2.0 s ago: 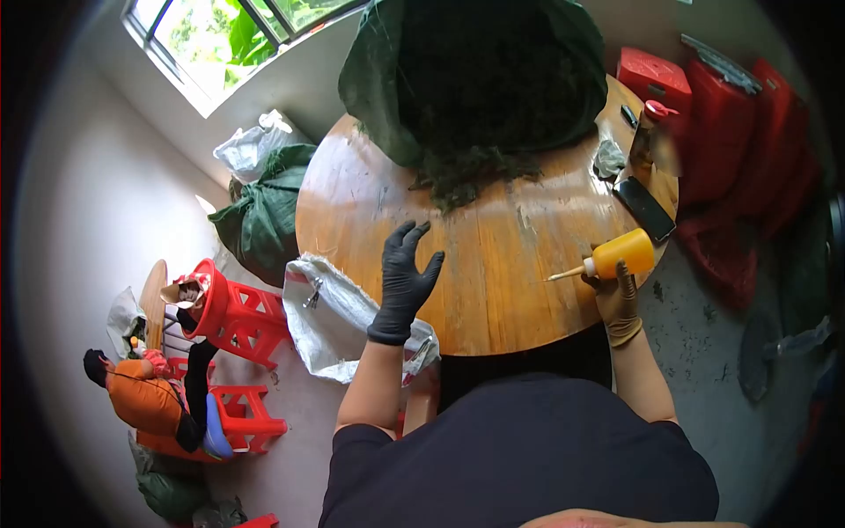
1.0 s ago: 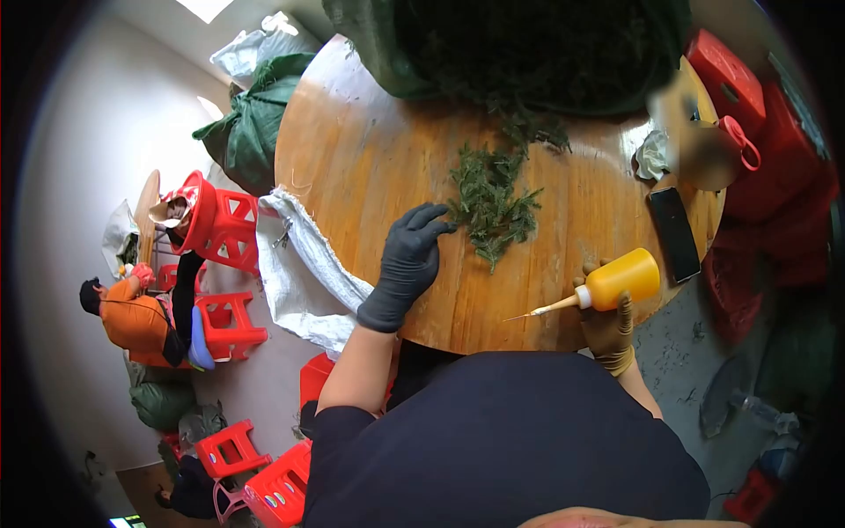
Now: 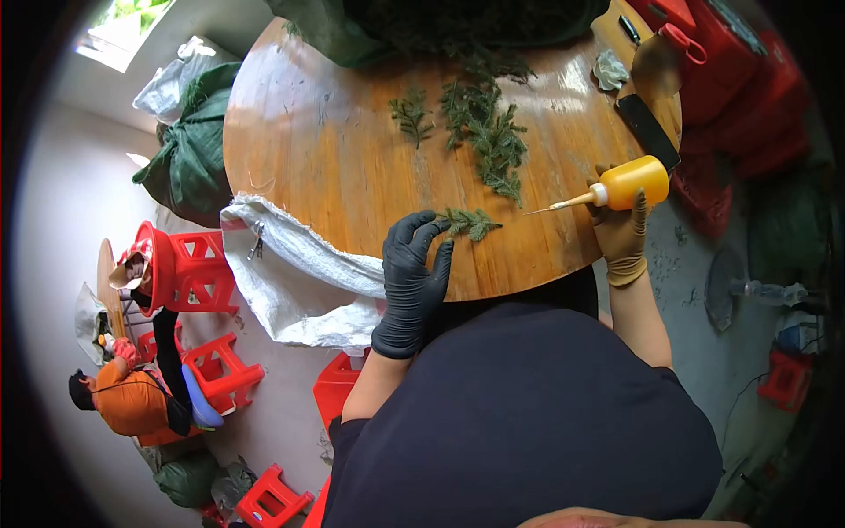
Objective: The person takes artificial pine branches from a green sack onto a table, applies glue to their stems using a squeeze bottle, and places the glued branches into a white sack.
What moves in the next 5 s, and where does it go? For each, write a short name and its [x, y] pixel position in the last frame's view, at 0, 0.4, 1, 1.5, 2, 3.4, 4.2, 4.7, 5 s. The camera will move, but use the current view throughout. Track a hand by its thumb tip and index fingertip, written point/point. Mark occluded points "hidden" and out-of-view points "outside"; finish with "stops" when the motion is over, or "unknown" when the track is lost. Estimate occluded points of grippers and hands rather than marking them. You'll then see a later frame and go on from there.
yellow glue squeeze bottle: [632, 183] [611, 192] [579, 181] [582, 181] [602, 174] [631, 178] [625, 184] [602, 183] [575, 171]
artificial pine branch: [412, 116] [412, 116] [412, 116] [412, 116] [412, 116] [412, 121] [458, 235] [466, 226] [467, 227]
left hand: [447, 242]/[440, 219] [461, 237]/[457, 217] [468, 238]/[463, 216] [469, 237]/[464, 215] [467, 238]/[464, 215] [410, 124]/[413, 113] [452, 257]/[438, 217] [450, 236]/[447, 220] [449, 235]/[446, 218]
right hand: [644, 190]/[616, 166] [613, 199]/[592, 177] [568, 197]/[563, 160] [568, 200]/[563, 159] [595, 185]/[586, 157] [632, 186]/[614, 161] [630, 190]/[607, 167] [600, 191]/[581, 163] [569, 184]/[558, 150]

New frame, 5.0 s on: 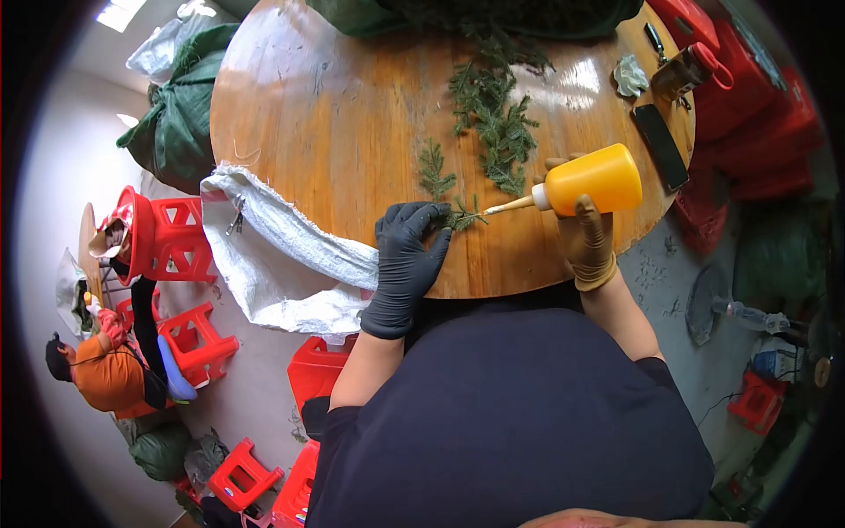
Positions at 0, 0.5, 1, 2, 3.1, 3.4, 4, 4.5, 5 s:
yellow glue squeeze bottle: [591, 182] [580, 166] [556, 161] [590, 165] [623, 193] [627, 196] [609, 195] [581, 191] [609, 200]
artificial pine branch: [434, 172] [434, 172] [434, 172] [434, 172] [434, 172] [446, 186] [477, 227] stops
left hand: [444, 230]/[443, 211] [437, 225]/[440, 209] [438, 229]/[440, 208] [447, 230]/[442, 207] [329, 207]/[334, 177] [440, 194]/[449, 168] [467, 240]/[462, 216] unknown
right hand: [584, 196]/[574, 155] [570, 184]/[561, 142] [532, 182]/[528, 139] [575, 175]/[568, 148] [626, 205]/[606, 171] [630, 204]/[610, 174] [605, 205]/[593, 170] [567, 207]/[564, 164] [595, 215]/[588, 175]

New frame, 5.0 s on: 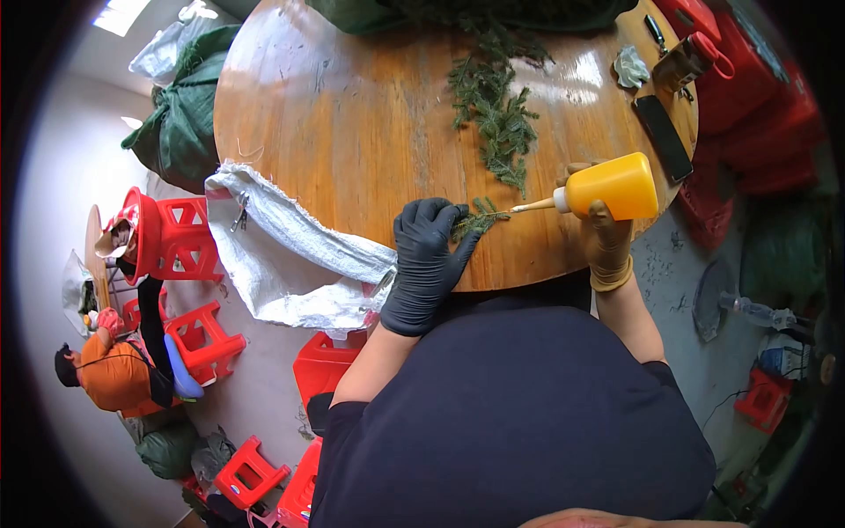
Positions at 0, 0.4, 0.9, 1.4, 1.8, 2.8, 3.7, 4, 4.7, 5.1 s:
yellow glue squeeze bottle: [609, 189] [633, 196] [646, 192] [649, 195] [650, 194] [591, 187] [631, 200] [638, 204] [642, 192] [642, 189]
artificial pine branch: [479, 219] [481, 218] [275, 259] hidden hidden hidden hidden hidden hidden hidden
artificial pine branch: hidden hidden hidden [516, 167] [506, 197] [493, 227] [492, 225] [493, 228] [291, 275] hidden
left hand: [472, 231]/[462, 210] [472, 230]/[464, 209] [280, 259]/[256, 253] [502, 167]/[506, 152] [493, 207]/[484, 189] [482, 236]/[476, 210] [484, 237]/[470, 220] [485, 240]/[473, 221] [292, 281]/[265, 277] [450, 277]/[399, 258]
right hand: [594, 204]/[587, 165] [625, 205]/[618, 174] [655, 202]/[629, 169] [657, 207]/[631, 174] [659, 207]/[631, 172] [566, 209]/[568, 164] [610, 210]/[616, 179] [623, 212]/[626, 185] [640, 202]/[628, 168] [644, 198]/[626, 164]

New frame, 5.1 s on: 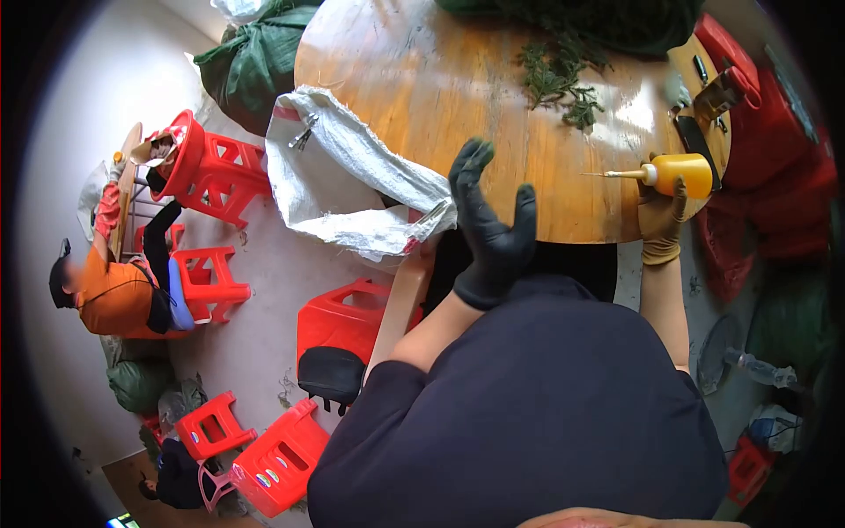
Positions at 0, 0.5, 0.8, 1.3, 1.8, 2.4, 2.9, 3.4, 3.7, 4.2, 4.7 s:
yellow glue squeeze bottle: [679, 176] [688, 181] [690, 184] [693, 187] [690, 188] [687, 186] [670, 182] [643, 175] [656, 175] [671, 184] [656, 178]
artificial pine branch: hidden hidden hidden [541, 85] [552, 180] [549, 198] stops
left hand: [519, 185]/[482, 149] [535, 290]/[522, 264] [555, 268]/[545, 243] [530, 96]/[539, 85] [545, 202]/[542, 169] [533, 206]/[541, 176] [542, 203]/[546, 180] stops
right hand: [680, 180]/[666, 156] [692, 187]/[675, 160] [695, 192]/[679, 163] [698, 196]/[680, 168] [692, 194]/[677, 167] [691, 195]/[677, 166] [669, 190]/[659, 162] [626, 185]/[624, 152] [641, 185]/[639, 155] [663, 191]/[661, 167] [644, 187]/[642, 158]

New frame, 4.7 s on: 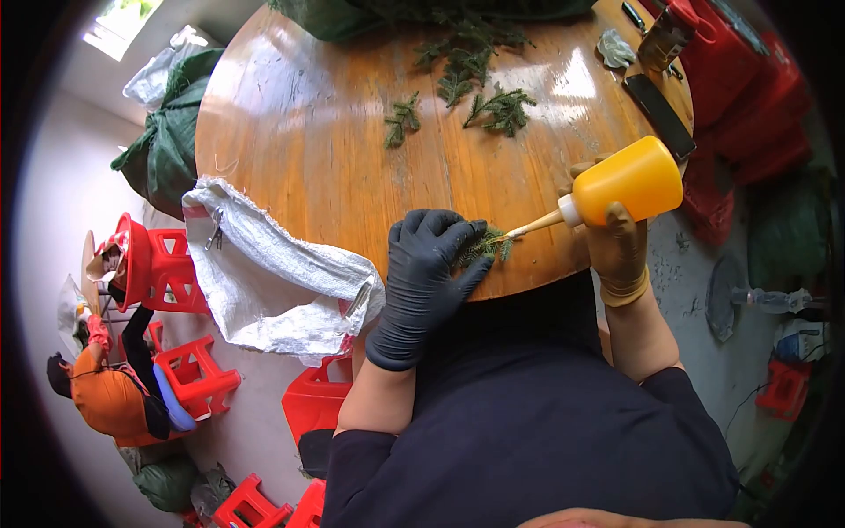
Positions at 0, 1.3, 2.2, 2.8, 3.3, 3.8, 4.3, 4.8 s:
yellow glue squeeze bottle: [626, 183] [656, 178] [663, 178] [628, 185] [613, 177] [635, 161] [651, 158] [654, 160]
artificial pine branch: [401, 120] [401, 120] [471, 242] [480, 243] [479, 244] [486, 240] [397, 251] hidden
left hand: [481, 259]/[478, 226] [385, 196]/[352, 160] [461, 263]/[452, 217] [484, 262]/[474, 226] [483, 261]/[475, 225] [485, 260]/[476, 226] [397, 268]/[378, 241] [305, 313]/[303, 304]
right hand: [613, 205]/[600, 157] [662, 195]/[637, 155] [675, 192]/[645, 157] [627, 203]/[603, 155] [596, 203]/[584, 152] [624, 177]/[615, 142] [655, 170]/[634, 139] [659, 172]/[640, 136]

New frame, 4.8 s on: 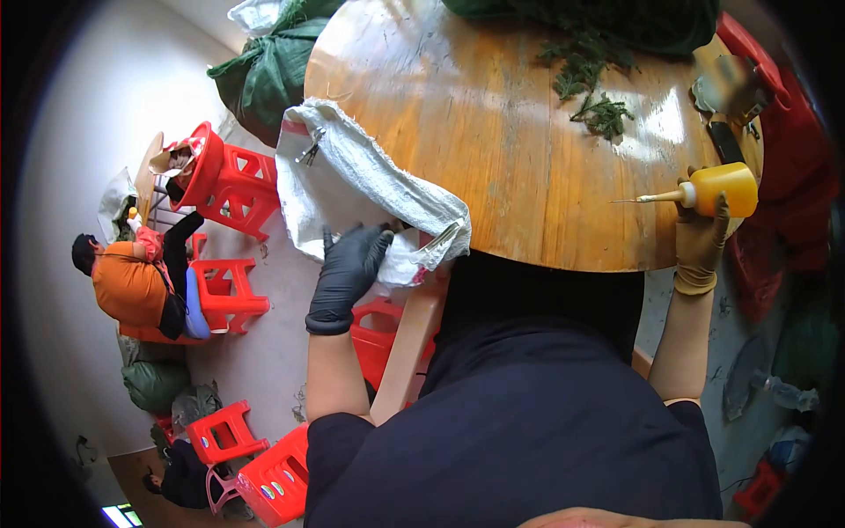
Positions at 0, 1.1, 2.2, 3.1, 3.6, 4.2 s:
yellow glue squeeze bottle: [721, 190] [727, 194] [724, 211] [669, 197] [693, 205] [708, 210]
artificial pine branch: hidden [600, 104] [560, 217] [552, 222] [558, 219] [560, 220]
left hand: [385, 237]/[382, 231] [589, 109]/[599, 93] [536, 235]/[540, 215] [537, 234]/[541, 204] stops
right hand: [723, 199]/[713, 169] [733, 203]/[716, 173] [729, 223]/[711, 187] [649, 217]/[653, 166] [680, 219]/[679, 180] [700, 220]/[696, 187]

